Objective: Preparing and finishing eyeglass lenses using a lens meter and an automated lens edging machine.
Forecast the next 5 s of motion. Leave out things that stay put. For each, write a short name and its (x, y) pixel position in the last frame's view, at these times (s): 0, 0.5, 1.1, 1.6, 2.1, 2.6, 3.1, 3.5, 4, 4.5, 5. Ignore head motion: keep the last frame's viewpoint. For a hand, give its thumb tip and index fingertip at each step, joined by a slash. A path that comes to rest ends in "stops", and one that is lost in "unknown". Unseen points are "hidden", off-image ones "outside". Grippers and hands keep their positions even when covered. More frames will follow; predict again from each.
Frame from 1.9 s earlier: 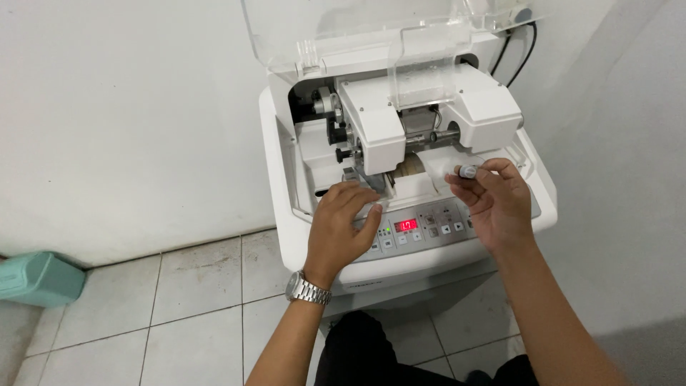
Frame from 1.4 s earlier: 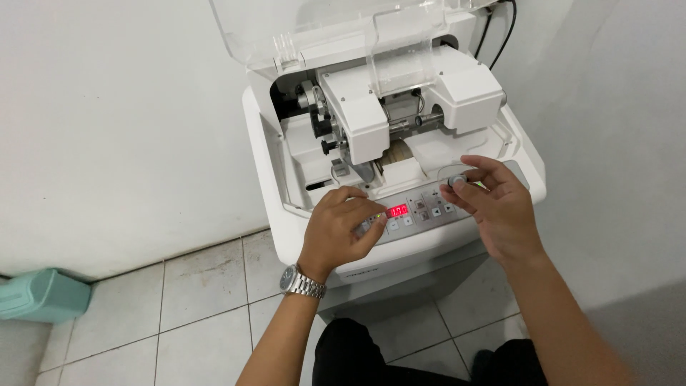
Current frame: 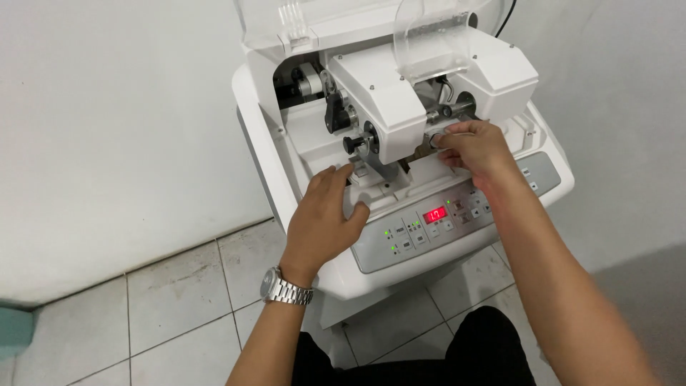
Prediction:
left hand: (360, 205)/(353, 169) (358, 204)/(357, 176) (357, 201)/(357, 175) (355, 200)/(356, 175) (353, 199)/(356, 177) (354, 200)/(357, 178) (354, 200)/(357, 178) (354, 200)/(359, 180) stops

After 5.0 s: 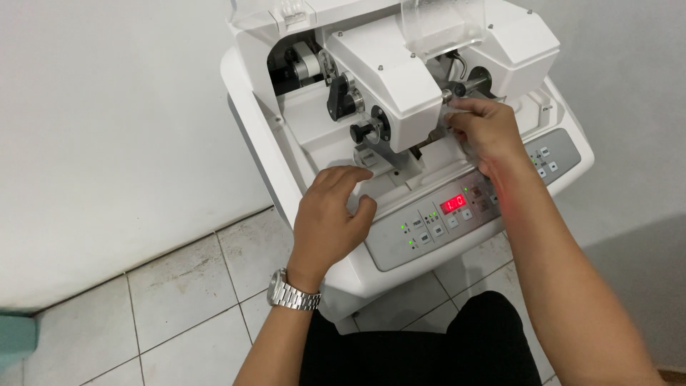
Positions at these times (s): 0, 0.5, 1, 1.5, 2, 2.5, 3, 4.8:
left hand: (364, 194)/(372, 174) (362, 194)/(372, 175) (362, 195)/(372, 175) (362, 196)/(372, 175) (361, 196)/(373, 175) (362, 196)/(373, 176) (362, 196)/(373, 176) (466, 241)/(482, 206)

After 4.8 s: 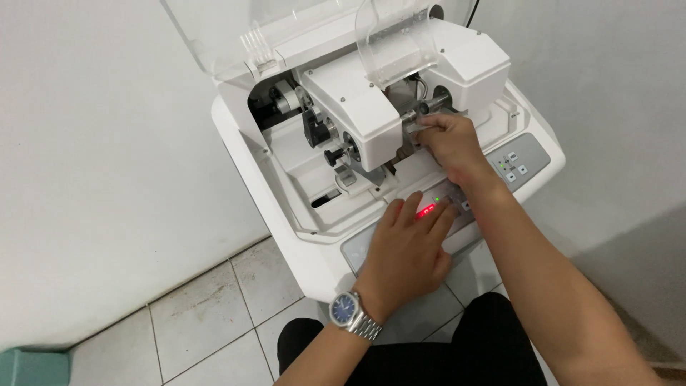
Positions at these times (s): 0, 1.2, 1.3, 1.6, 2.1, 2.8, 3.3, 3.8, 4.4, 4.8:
clear eyeglass lens with gray block: (417, 134) hidden hidden outside outside outside outside hidden hidden hidden
left hand: (439, 246)/(452, 212) outside outside outside outside unknown

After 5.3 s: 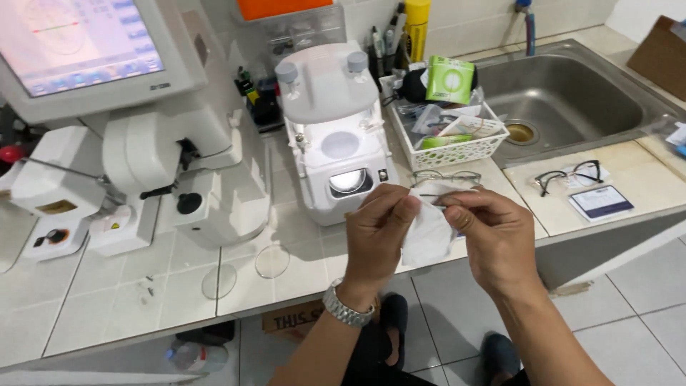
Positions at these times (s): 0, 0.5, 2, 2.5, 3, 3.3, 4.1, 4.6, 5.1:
clear eyeglass lens with gray block: (433, 199) (381, 214) (385, 248) (386, 236) (426, 200) (446, 197) (435, 177) (491, 182) (507, 186)
white tissue: (427, 231) (396, 245) (393, 265) (416, 209) (437, 103) (450, 99) stops
thin gray eyeglass frame: (447, 179) (447, 179) (447, 179) (447, 179) (447, 179) (447, 179) (445, 180) (487, 206) (515, 211)
left hand: (412, 199)/(419, 204) (375, 238)/(345, 223) (385, 257)/(375, 248) (391, 243)/(382, 237) (430, 207)/(425, 200) (452, 205)/(447, 196) (418, 202)/(409, 189) (445, 190)/(454, 178) (458, 224)/(454, 204)
right hand: (447, 208)/(451, 199) (405, 213)/(399, 210) (387, 258)/(376, 239) (421, 212)/(410, 200) (443, 88)/(431, 87) (459, 186)/(445, 176) (437, 181)/(438, 179) (503, 180)/(502, 176) (517, 187)/(519, 181)

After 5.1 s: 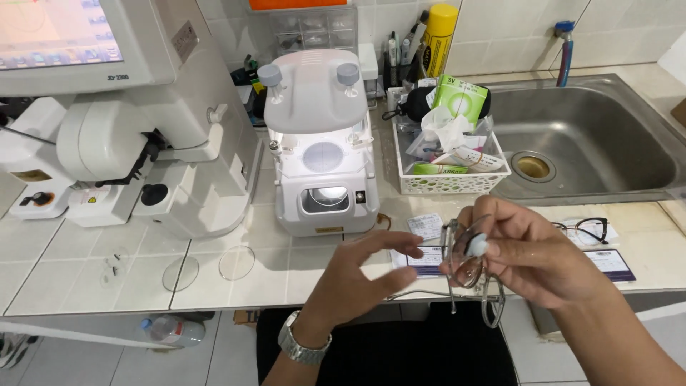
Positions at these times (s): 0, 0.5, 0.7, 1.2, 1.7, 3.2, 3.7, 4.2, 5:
clear eyeglass lens with gray block: (473, 244) (448, 271) (433, 272) (422, 283) (421, 293) (411, 294) (406, 243) (399, 190) (424, 138)
thin gray eyeglass frame: (479, 272) (467, 299) (453, 299) (441, 302) (443, 306) (432, 306) (429, 255) (418, 205) (446, 149)
left hand: (414, 274)/(420, 248) (401, 270)/(383, 233) (408, 284)/(410, 286) (399, 283)/(409, 275) (403, 300)/(411, 284) (393, 305)/(396, 281) (388, 248)/(390, 234) (378, 194)/(383, 176) (407, 147)/(406, 131)
right hand: (483, 249)/(488, 241) (460, 275)/(463, 267) (444, 277)/(445, 272) (433, 283)/(419, 273) (434, 294)/(416, 276) (425, 291)/(426, 297) (425, 245)/(417, 251) (416, 198)/(409, 196) (446, 144)/(438, 152)

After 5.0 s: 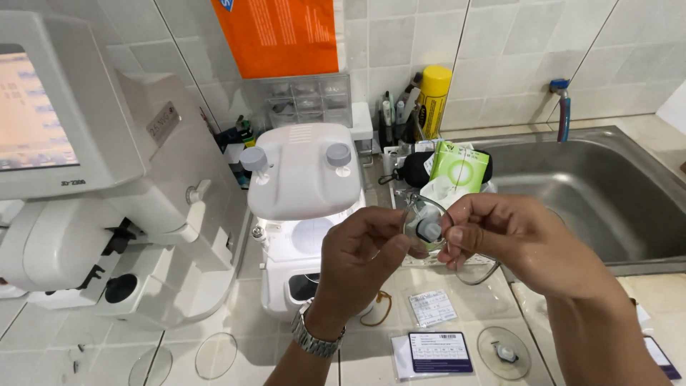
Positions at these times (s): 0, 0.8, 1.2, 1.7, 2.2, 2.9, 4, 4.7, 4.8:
clear eyeglass lens with gray block: (427, 226) (430, 268) (431, 277) (429, 284) (415, 284) (401, 316) (408, 324) (409, 344) (410, 348)
thin gray eyeglass frame: (452, 240) (454, 277) (457, 286) (455, 292) (440, 294) (421, 328) (427, 338) (439, 339) (441, 343)
left hand: (407, 239)/(405, 220) (407, 276)/(410, 279) (412, 287)/(401, 300) (408, 295)/(404, 302) (407, 308)/(404, 318) (390, 336)/(390, 345) (395, 340)/(391, 350) (391, 354)/(400, 339) (392, 357)/(402, 342)
right hand: (452, 232)/(443, 239) (439, 285)/(459, 292) (443, 292)/(458, 298) (438, 297)/(457, 309) (415, 304)/(435, 307) (401, 338)/(416, 342) (405, 340)/(422, 349) (447, 355)/(438, 339) (450, 356)/(442, 342)

